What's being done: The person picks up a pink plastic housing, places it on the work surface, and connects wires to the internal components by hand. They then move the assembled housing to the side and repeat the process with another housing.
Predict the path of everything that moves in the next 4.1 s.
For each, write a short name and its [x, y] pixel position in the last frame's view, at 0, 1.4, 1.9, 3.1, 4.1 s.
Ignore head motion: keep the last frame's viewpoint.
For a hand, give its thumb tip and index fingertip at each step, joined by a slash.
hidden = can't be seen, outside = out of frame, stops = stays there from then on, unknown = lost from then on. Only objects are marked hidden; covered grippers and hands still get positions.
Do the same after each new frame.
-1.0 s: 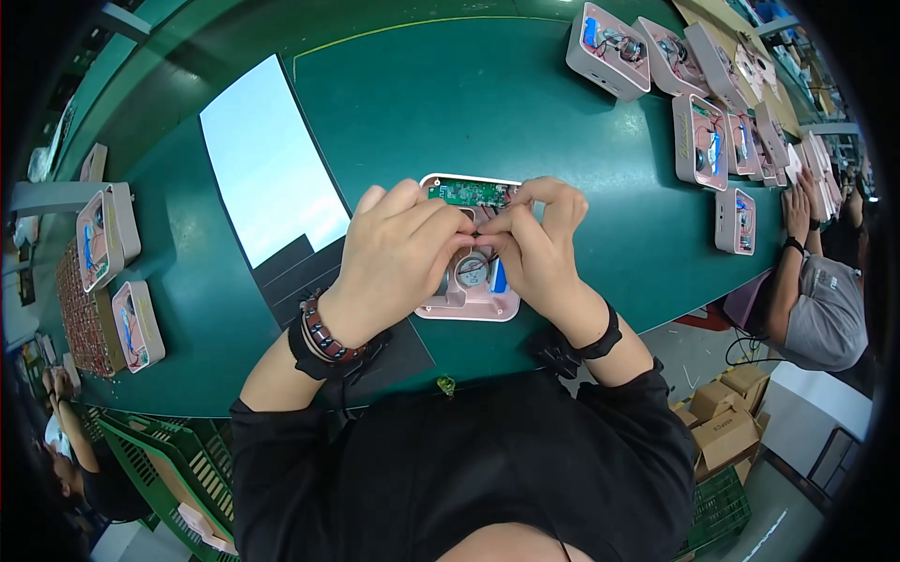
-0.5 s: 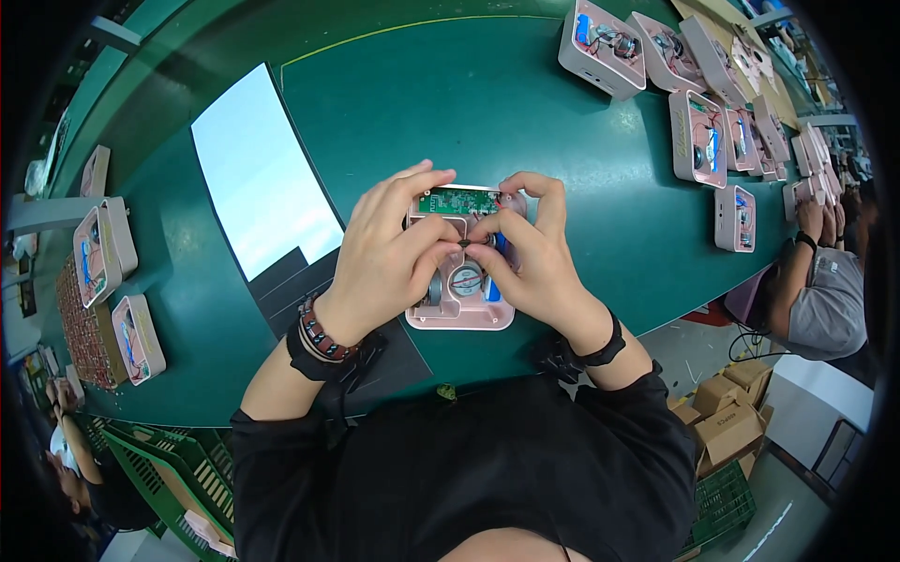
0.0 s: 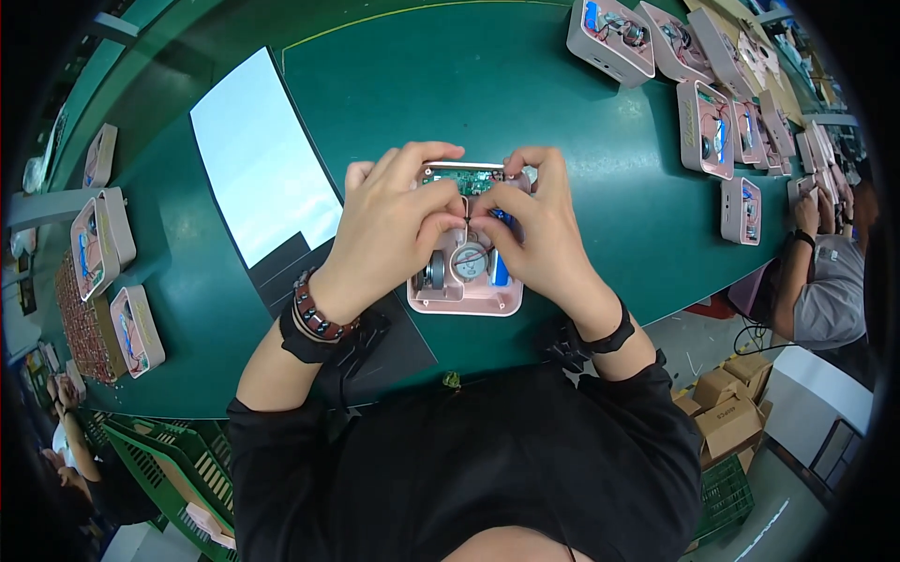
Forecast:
pink plastic housing with electronics: [465, 239] [479, 225] [659, 124] [670, 120] [670, 120]
pink plastic housing with electronics: [100, 156] [100, 156] [100, 156] [100, 156] [281, 135]
left hand: [449, 219]/[442, 217] [398, 222]/[398, 204] [413, 187]/[412, 168] [264, 141]/[291, 138] [294, 149]/[315, 159]
right hand: [480, 222]/[484, 212] [512, 288]/[509, 281] [664, 178]/[669, 174] [328, 238]/[320, 222] [386, 174]/[303, 160]

